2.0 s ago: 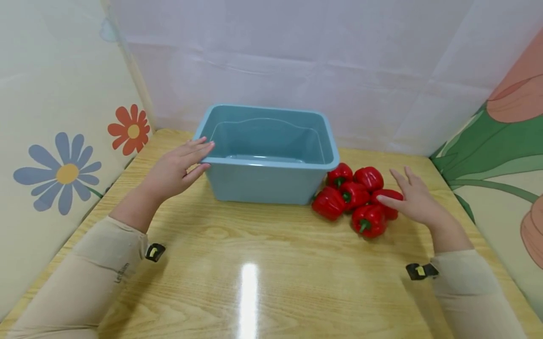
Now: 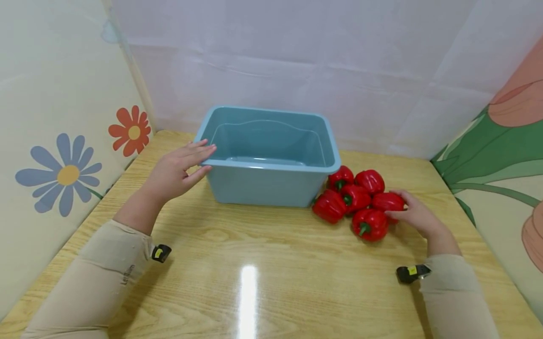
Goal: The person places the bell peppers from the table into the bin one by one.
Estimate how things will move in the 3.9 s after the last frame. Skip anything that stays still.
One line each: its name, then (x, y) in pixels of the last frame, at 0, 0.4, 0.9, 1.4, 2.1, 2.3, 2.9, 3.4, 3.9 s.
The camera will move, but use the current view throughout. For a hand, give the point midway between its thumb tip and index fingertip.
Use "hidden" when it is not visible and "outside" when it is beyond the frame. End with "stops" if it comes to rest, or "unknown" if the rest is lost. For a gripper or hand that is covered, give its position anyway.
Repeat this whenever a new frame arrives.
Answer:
red bell pepper: (389, 206) (390, 206) (396, 202) (398, 195) (386, 171) (382, 163) (365, 148) (342, 144) (330, 144)
right hand: (377, 200) (380, 202) (386, 197) (389, 190) (377, 168) (373, 160) (357, 144) (335, 139) (321, 140)

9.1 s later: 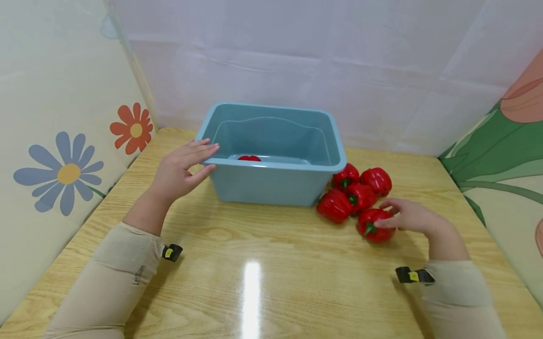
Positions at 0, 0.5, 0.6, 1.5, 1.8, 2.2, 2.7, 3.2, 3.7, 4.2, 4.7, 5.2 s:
red bell pepper: (376, 225) (379, 229) (379, 228) (387, 201) (385, 186) (381, 170) (371, 151) (360, 142) (344, 142) (337, 143) (330, 145) (326, 147)
right hand: (366, 216) (371, 220) (371, 219) (379, 195) (379, 180) (376, 165) (365, 146) (355, 137) (338, 137) (331, 138) (324, 142) (322, 145)

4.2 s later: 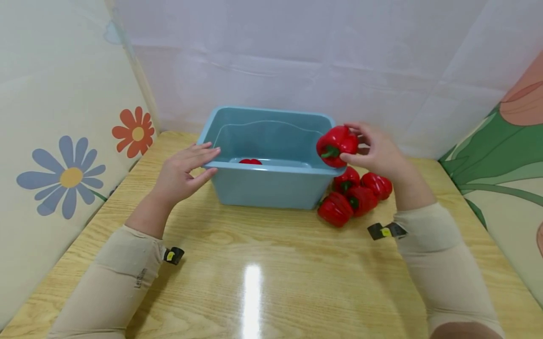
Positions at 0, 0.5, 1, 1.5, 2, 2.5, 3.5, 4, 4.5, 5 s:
red bell pepper: (338, 147) (330, 148) (327, 150) (256, 156) stops
right hand: (331, 141) (325, 145) (322, 148) (321, 153) (323, 156) (326, 156) (357, 159) (363, 165) (368, 171) (366, 176)

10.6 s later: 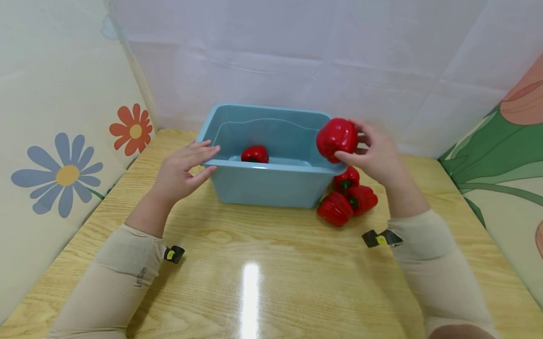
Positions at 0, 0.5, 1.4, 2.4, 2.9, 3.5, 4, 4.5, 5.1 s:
red bell pepper: (338, 140) (330, 144) (330, 146) (321, 154) (302, 159) (279, 164) stops
right hand: (331, 137) (323, 141) (323, 142) (322, 146) (322, 150) (322, 151) (334, 151) (347, 164) (352, 187)

